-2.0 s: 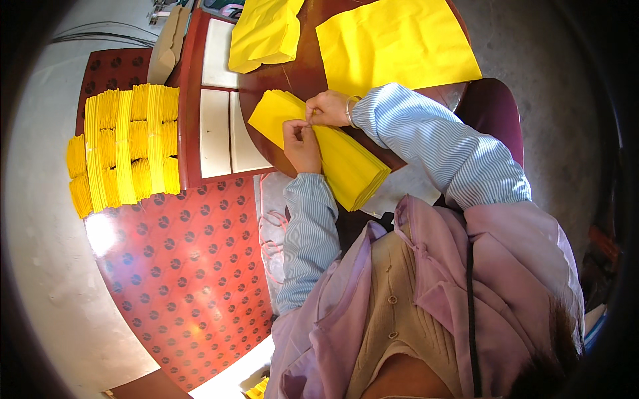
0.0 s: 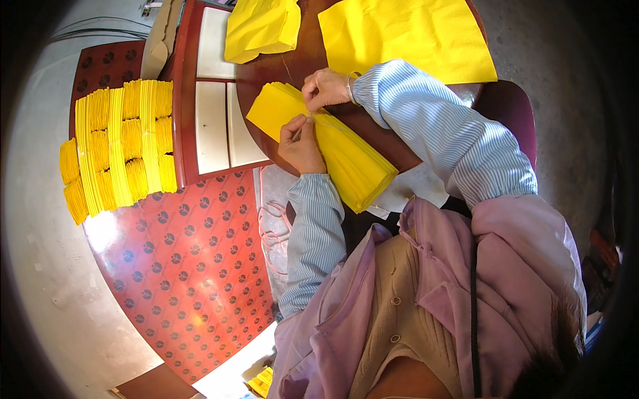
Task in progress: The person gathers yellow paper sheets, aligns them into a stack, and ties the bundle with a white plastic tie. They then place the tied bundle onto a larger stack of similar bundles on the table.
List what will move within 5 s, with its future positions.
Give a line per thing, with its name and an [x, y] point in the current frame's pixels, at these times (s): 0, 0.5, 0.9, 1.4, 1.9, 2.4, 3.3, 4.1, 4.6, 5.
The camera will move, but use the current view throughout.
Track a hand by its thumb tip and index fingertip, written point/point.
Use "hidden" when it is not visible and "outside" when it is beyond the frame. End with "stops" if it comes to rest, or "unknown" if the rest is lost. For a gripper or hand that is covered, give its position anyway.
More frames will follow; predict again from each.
tied bundle of yellow paper sheets: [321, 142] [323, 142] [320, 136] [319, 132] [322, 134] [337, 138] [346, 145] [357, 128] stops
left hand: [309, 120]/[302, 119] [301, 120]/[290, 114] [284, 110]/[266, 97] [275, 106]/[254, 105] [348, 171]/[326, 169] [370, 184]/[365, 173] [310, 131]/[279, 117] [286, 126]/[280, 114] [290, 130]/[285, 118] [288, 125]/[283, 123]
right hand: [311, 111]/[312, 108] [313, 100]/[312, 94] [355, 215]/[324, 198] [377, 202]/[352, 177] [395, 167]/[389, 144] [413, 160]/[416, 146] [416, 166]/[420, 148] [446, 127]/[444, 101] [416, 186]/[396, 161] [416, 187]/[399, 165]

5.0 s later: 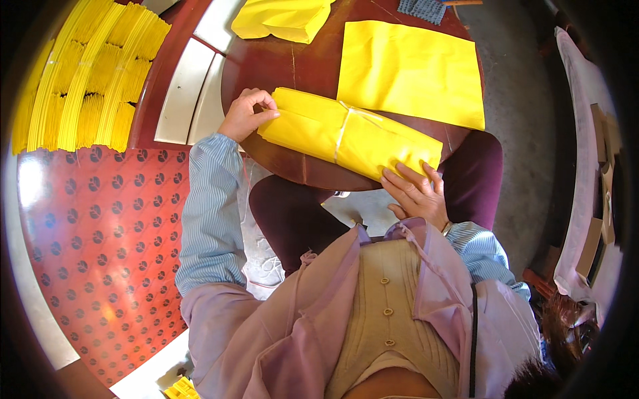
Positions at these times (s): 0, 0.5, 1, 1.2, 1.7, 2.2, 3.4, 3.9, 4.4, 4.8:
tied bundle of yellow paper sheets: [347, 135] [348, 138] [347, 136] [348, 135] [348, 135] [349, 134] [352, 141] [341, 147] [337, 148] [335, 151]
left hand: [275, 114]/[270, 110] [278, 111]/[276, 108] [277, 105]/[275, 102] [291, 114]/[287, 108] [332, 130]/[321, 115] [307, 135]/[303, 124] [364, 159]/[358, 122] [344, 181]/[317, 171] [361, 198]/[329, 180] [346, 204]/[324, 192]
right hand: [393, 205]/[385, 181] [395, 206]/[390, 177] [366, 162]/[352, 146] [364, 158]/[353, 141] [368, 160]/[359, 143] [368, 160]/[365, 148] [429, 151]/[432, 129] [420, 180]/[426, 163] [401, 183]/[403, 170] [408, 189]/[413, 171]

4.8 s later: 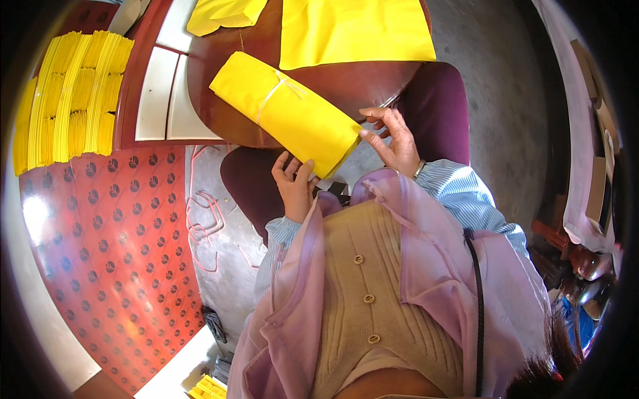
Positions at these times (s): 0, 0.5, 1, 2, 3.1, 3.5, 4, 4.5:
left hand: [308, 160]/[289, 154] [304, 162]/[311, 164] [307, 164]/[313, 167] [305, 166]/[312, 168] [261, 150]/[250, 141] [273, 74]/[255, 53] [237, 107]/[220, 109] [272, 137]/[270, 139]
right hand: [362, 131]/[364, 112] [351, 134]/[358, 132] [348, 134]/[353, 135] [343, 141]/[350, 143] [359, 130]/[359, 123] [313, 171]/[290, 145] [324, 121]/[318, 92] [305, 114]/[307, 109]

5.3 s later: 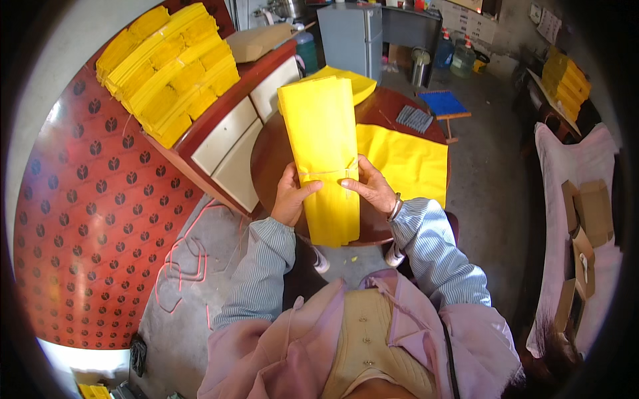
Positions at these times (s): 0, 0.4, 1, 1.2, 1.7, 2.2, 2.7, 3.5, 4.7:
tied bundle of yellow paper sheets: [326, 165] [334, 159] [337, 169] [335, 169] [336, 173] [342, 169] [337, 191] [342, 197] [343, 196]
left hand: [320, 183]/[310, 162] [329, 175]/[320, 146] [335, 158]/[315, 120] [332, 152]/[311, 119] [291, 145]/[290, 115] [328, 166]/[311, 130] [313, 195]/[323, 196] [294, 192]/[295, 181] [331, 196]/[334, 178]
right hand: [341, 184]/[341, 158] [348, 178]/[350, 142] [346, 172]/[359, 129] [349, 166]/[358, 130] [356, 170]/[377, 125] [349, 183]/[358, 153] [339, 172]/[341, 181] [385, 224]/[386, 198] [359, 232]/[361, 199]

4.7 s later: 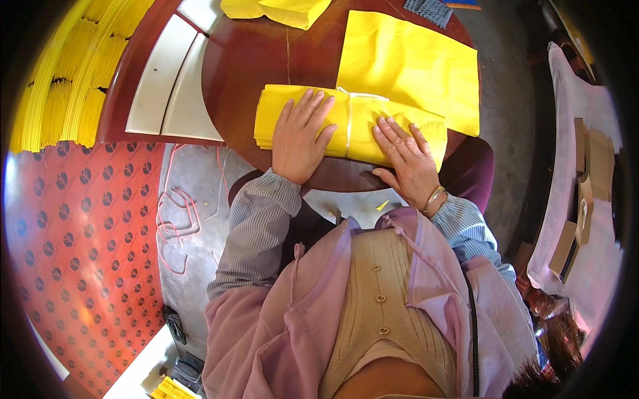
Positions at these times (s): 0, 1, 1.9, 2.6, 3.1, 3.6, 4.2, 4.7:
tied bundle of yellow paper sheets: [349, 125] [350, 132] [346, 128] [345, 129] [337, 156] [330, 124] [327, 82] [330, 103]
left hand: [331, 125]/[331, 99] [313, 121]/[311, 97] [309, 112]/[300, 84] [252, 171]/[249, 164] [334, 181]/[329, 177] [338, 155]/[322, 126] [327, 128]/[311, 73] [338, 124]/[277, 55]
right hand: [376, 172]/[376, 128] [374, 178]/[384, 128] [390, 148]/[404, 107] [393, 123]/[392, 94] [364, 139]/[364, 150] [364, 118]/[353, 104] [370, 129]/[377, 56] [366, 144]/[375, 66]

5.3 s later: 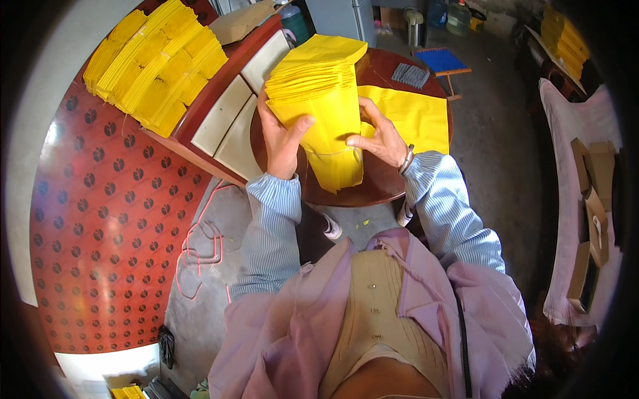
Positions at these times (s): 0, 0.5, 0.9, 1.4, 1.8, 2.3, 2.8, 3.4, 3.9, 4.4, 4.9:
tied bundle of yellow paper sheets: [323, 132] [325, 134] [326, 134] [335, 162] [332, 160] [333, 165] [335, 164] [333, 165] [333, 165] [333, 164] [337, 179]
left hand: [312, 115]/[273, 82] [307, 120]/[264, 87] [336, 159]/[312, 137] [310, 180]/[299, 173] [325, 136]/[324, 117] [305, 179]/[294, 171] [329, 141]/[323, 123] [320, 141]/[312, 122] [309, 190]/[301, 184] [335, 208]/[337, 207] [334, 212]/[341, 211]
right hand: [343, 141]/[347, 98] [338, 141]/[345, 95] [342, 163]/[348, 128] [365, 159]/[365, 164] [339, 220]/[327, 190] [382, 179]/[377, 164] [375, 188]/[371, 170] [375, 189]/[371, 175] [383, 187]/[377, 177] [388, 202]/[381, 196] [376, 207]/[370, 201]

